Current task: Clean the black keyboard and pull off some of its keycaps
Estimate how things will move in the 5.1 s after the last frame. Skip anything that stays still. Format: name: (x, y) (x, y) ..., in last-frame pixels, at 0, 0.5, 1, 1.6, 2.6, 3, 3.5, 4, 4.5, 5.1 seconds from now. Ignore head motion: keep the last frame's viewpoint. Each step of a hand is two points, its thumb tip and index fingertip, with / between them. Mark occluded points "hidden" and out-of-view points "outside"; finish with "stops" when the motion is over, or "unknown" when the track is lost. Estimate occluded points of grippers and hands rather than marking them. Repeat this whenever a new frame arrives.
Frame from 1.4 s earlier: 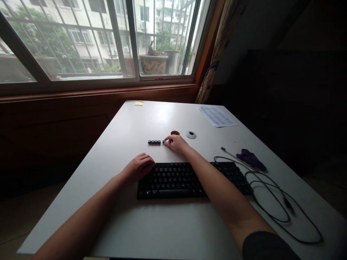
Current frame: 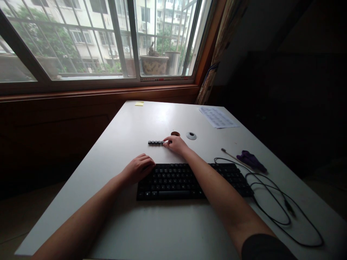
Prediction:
wire keycap puller with black handle: (170, 142) (171, 142) (174, 139) (187, 151) (180, 160) (179, 162) (181, 160) (182, 160) (180, 162) (178, 159)
right hand: (164, 144)/(163, 141) (164, 144)/(163, 142) (166, 141)/(166, 139) (187, 139)/(182, 148) (172, 156)/(174, 166) (169, 160)/(173, 167) (176, 154)/(177, 161) (181, 150)/(180, 157) (171, 163)/(173, 164) (177, 155)/(175, 159)

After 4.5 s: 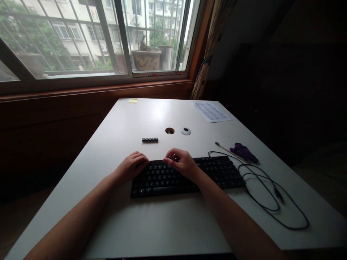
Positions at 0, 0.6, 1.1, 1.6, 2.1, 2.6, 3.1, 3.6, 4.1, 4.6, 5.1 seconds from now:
right hand: (164, 159)/(167, 160) (170, 150)/(169, 154) (171, 150)/(169, 154) (172, 149)/(170, 154) (175, 147)/(172, 152) (174, 148)/(171, 152) (176, 146)/(172, 151) (172, 152)/(169, 155) (164, 163)/(162, 163) (165, 161)/(163, 162) (166, 161)/(164, 159)

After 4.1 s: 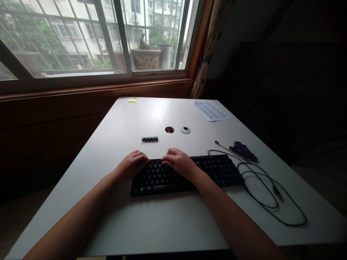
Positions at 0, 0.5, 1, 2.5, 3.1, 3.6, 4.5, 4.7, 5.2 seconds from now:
wire keycap puller with black handle: (173, 155) (171, 157) (170, 159) (161, 166) stops
black keycap: (163, 160) (164, 159) (162, 157) (155, 162) (154, 161) (152, 161) stops
right hand: (164, 162)/(162, 162) (165, 160)/(163, 160) (166, 159)/(164, 158) (159, 165)/(157, 164) (158, 166)/(156, 164) (158, 166)/(153, 161) (160, 165)/(154, 163) stops

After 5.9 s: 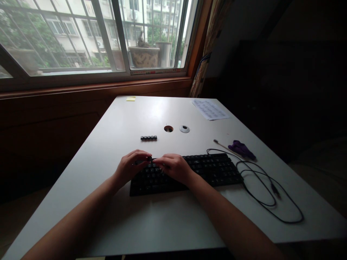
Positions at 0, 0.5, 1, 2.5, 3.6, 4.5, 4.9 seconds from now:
wire keycap puller with black handle: (159, 165) (160, 165) (158, 165) (166, 135) stops
black keycap: (150, 158) (153, 160) (152, 162) (160, 137) stops
right hand: (158, 164)/(154, 163) (157, 164)/(155, 161) (157, 166)/(154, 162) (161, 139)/(160, 136) stops

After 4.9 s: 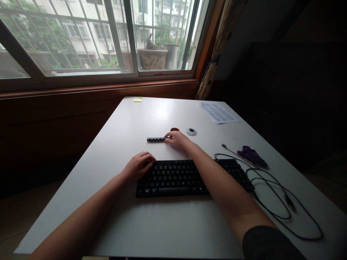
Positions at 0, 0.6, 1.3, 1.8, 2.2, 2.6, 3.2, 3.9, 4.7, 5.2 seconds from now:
wire keycap puller with black handle: (171, 137) (171, 137) (170, 138) (170, 138) (170, 137) (171, 137) (171, 137) (171, 137) (178, 132) (190, 151)
right hand: (166, 141)/(165, 138) (166, 141)/(164, 137) (166, 141)/(164, 138) (166, 141)/(164, 137) (166, 141)/(164, 137) (166, 141)/(164, 138) (166, 141)/(164, 137) (166, 141)/(164, 138) (176, 131)/(175, 136) (192, 141)/(189, 148)

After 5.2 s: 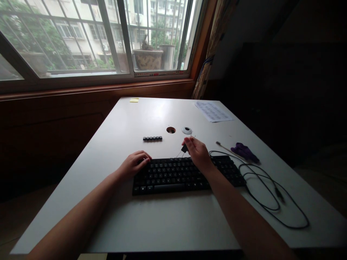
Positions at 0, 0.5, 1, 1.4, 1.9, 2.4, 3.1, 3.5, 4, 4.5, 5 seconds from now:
wire keycap puller with black handle: (184, 149) (180, 152) (179, 155) (179, 154) (180, 153) (180, 154) (181, 152) (182, 152) (171, 158) (163, 161) (163, 162)
black keycap: (171, 160) (171, 160) (171, 160) (171, 160) (171, 160) (171, 160) (171, 160) (171, 158) (158, 162) (151, 161) (151, 161)
left hand: (149, 160)/(151, 163) (148, 158)/(151, 160) (148, 159)/(150, 162) (148, 159)/(149, 162) (149, 159)/(149, 163) (149, 159)/(150, 162) (149, 159)/(150, 162) (149, 160)/(150, 162) (154, 169)/(155, 160) (152, 164)/(151, 160) (152, 164)/(152, 161)
right hand: (186, 139)/(183, 146) (180, 147)/(182, 152) (175, 153)/(177, 157) (175, 151)/(177, 155) (177, 149)/(178, 153) (175, 153)/(176, 157) (177, 149)/(177, 153) (177, 149)/(178, 153) (169, 154)/(168, 156) (165, 159)/(161, 157) (165, 160)/(161, 157)

